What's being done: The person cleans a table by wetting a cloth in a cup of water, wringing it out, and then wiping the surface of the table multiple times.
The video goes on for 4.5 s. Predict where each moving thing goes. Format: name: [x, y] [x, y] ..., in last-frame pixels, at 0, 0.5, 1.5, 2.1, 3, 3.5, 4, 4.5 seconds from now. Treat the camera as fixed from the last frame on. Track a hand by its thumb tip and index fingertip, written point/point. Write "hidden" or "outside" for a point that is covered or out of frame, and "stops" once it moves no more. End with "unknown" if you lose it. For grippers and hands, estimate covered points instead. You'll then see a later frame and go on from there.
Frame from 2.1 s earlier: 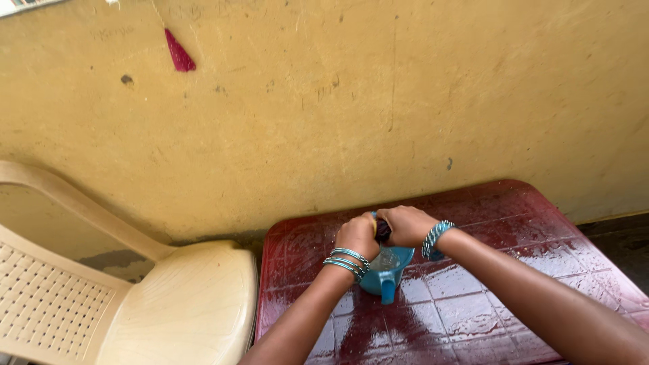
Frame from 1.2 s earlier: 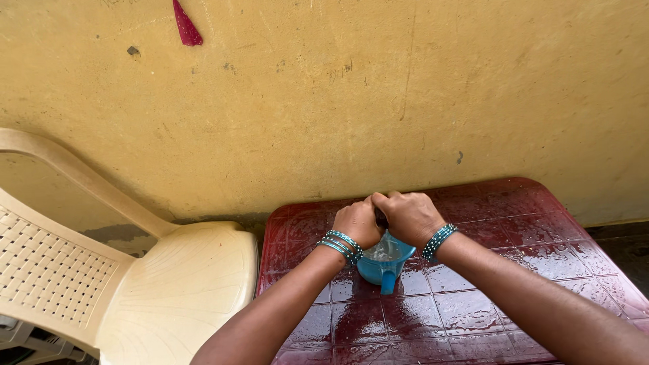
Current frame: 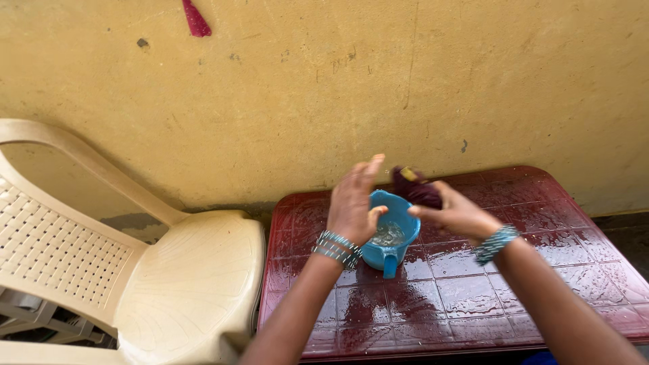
blue plastic mug: [387, 234] [387, 234] [210, 234] [187, 258] stops
maroon cloth with yellow trim: [417, 190] [422, 223] [422, 223] [422, 223] [431, 225] [388, 236] [381, 238] [360, 249]
left hand: [378, 211]/[378, 163] [343, 240]/[342, 236] [232, 233]/[230, 239] [191, 260]/[196, 259] [352, 256]/[353, 252] [373, 275]/[362, 242] [377, 279]/[367, 254] [332, 240]/[334, 239]
right hand: [414, 213]/[424, 200] [459, 213]/[469, 206] [260, 209]/[262, 194] [339, 223]/[340, 206] [438, 205]/[443, 208] [382, 204]/[392, 200] [371, 187]/[381, 185] [404, 208]/[405, 196]

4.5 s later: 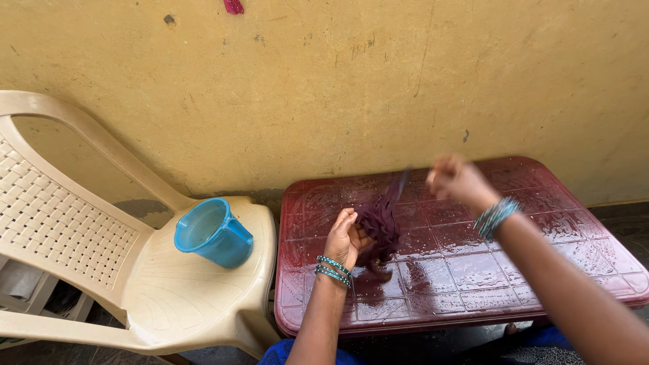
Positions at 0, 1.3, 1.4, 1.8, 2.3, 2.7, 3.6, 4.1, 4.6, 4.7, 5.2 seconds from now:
maroon cloth with yellow trim: [378, 227] [417, 248] [417, 248] [404, 235] [561, 247] [505, 215] [543, 246] [438, 272] [439, 233] [501, 213] [564, 227]
left hand: [356, 215]/[357, 215] [338, 229]/[334, 220] [351, 235]/[347, 224] [384, 248]/[375, 227] [389, 245]/[381, 221] [390, 245]/[383, 225] [361, 230]/[352, 218] [393, 261]/[390, 260] [371, 234]/[369, 215] [369, 236]/[361, 217] [373, 257]/[363, 234]
right hand: [430, 183]/[428, 173] [472, 224]/[466, 219] [451, 236]/[450, 231] [420, 239]/[422, 232] [590, 231]/[606, 222] [488, 226]/[499, 208] [536, 259]/[555, 237] [449, 311]/[438, 275] [464, 217]/[455, 212] [531, 188]/[521, 194] [537, 210]/[563, 208]

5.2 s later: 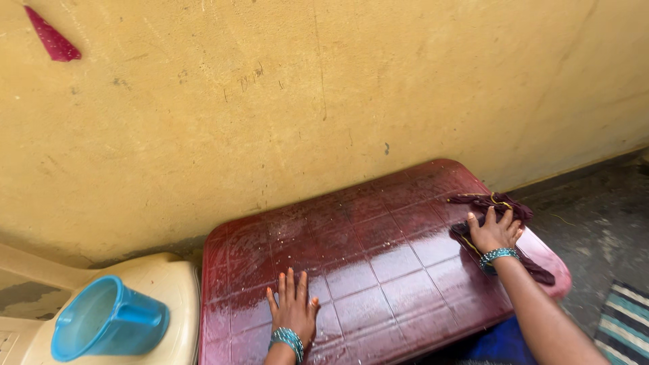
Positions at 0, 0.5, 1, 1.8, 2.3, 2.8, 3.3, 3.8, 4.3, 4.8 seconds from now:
maroon cloth with yellow trim: [497, 225] [454, 178] [342, 214] [305, 224] [278, 209] [256, 279] [271, 345] [406, 294] [286, 317] [344, 261]
left hand: [314, 298]/[301, 273] [322, 296]/[308, 270] [324, 292]/[308, 269] [217, 270]/[215, 267] [221, 268]/[216, 274] [205, 272]/[209, 277] [233, 266]/[236, 264] [254, 266]/[252, 263] [219, 266]/[223, 261] [310, 295]/[293, 272]
right hand: [470, 214]/[492, 207] [433, 179]/[442, 164] [331, 228]/[328, 211] [316, 216]/[323, 196] [265, 207]/[271, 200] [232, 306]/[219, 296] outside [419, 302]/[415, 296] [267, 298]/[258, 287] [346, 291]/[342, 271]

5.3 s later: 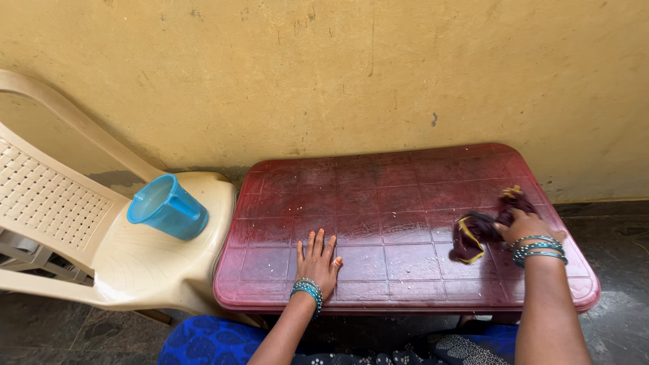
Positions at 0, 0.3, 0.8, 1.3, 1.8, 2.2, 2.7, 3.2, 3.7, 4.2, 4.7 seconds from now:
maroon cloth with yellow trim: [492, 225] [497, 245] [369, 249] [453, 234] [436, 250] [284, 236] [373, 232] [249, 246] [441, 249] [417, 229] [498, 215]
left hand: [341, 257]/[333, 236] [343, 256]/[334, 235] [327, 247]/[318, 230] [406, 222]/[398, 202] [444, 281]/[451, 260] [297, 259]/[293, 242] [383, 248]/[388, 230] [265, 263]/[251, 245] [453, 257]/[445, 242] [356, 210]/[341, 192] [328, 229]/[316, 210]
right hand: [493, 220]/[511, 206] [488, 265]/[504, 257] [364, 282]/[359, 273] [494, 218]/[507, 206] [489, 214]/[496, 208] [474, 219]/[479, 214] [452, 220]/[459, 214] [401, 243]/[403, 229] [458, 213]/[461, 202] [427, 222]/[426, 209] [484, 218]/[499, 203]

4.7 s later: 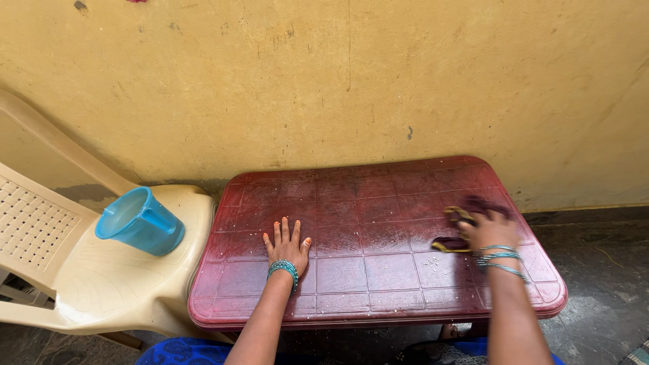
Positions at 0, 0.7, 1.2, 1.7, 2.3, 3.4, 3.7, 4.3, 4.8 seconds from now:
maroon cloth with yellow trim: [472, 223] [353, 254] [412, 223] [350, 261] [464, 215] [273, 205] [240, 198] [387, 270] [306, 207]
left hand: [309, 238]/[297, 220] [308, 238]/[297, 221] [310, 238]/[298, 220] [310, 235]/[299, 219] [308, 235]/[299, 222] [226, 223]/[235, 218] [212, 218]/[218, 214] [267, 232]/[261, 219] [264, 227]/[253, 214]
right hand: [458, 226]/[472, 211] [360, 262]/[367, 249] [421, 222]/[436, 208] [353, 294]/[349, 269] [471, 230]/[478, 215] [243, 229]/[253, 211] [240, 223]/[232, 212] [403, 265]/[397, 270] [291, 182]/[284, 175]

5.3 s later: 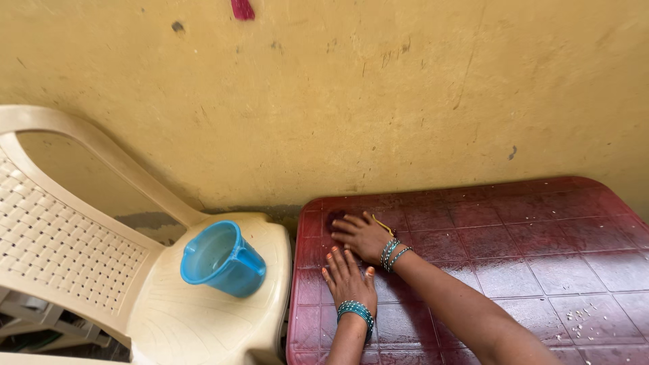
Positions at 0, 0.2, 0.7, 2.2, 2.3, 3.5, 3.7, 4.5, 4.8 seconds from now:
maroon cloth with yellow trim: [347, 223] [373, 198] [508, 180] [378, 273] [382, 281] [426, 332] [506, 321] [446, 289] [469, 291]
left hand: [369, 267]/[343, 250] [381, 274]/[358, 251] [376, 270]/[355, 248] [373, 261]/[365, 249] [362, 256]/[357, 243] [328, 248]/[316, 239] [321, 246]/[304, 229] [182, 268]/[187, 277] [190, 266]/[195, 269]
right hand: [347, 249]/[334, 234] [374, 222]/[367, 209] [504, 196]/[501, 184] [392, 300]/[391, 275] [396, 279]/[394, 264] [438, 342]/[425, 347] [532, 341]/[519, 342] [414, 322]/[407, 293] [480, 333]/[476, 308]

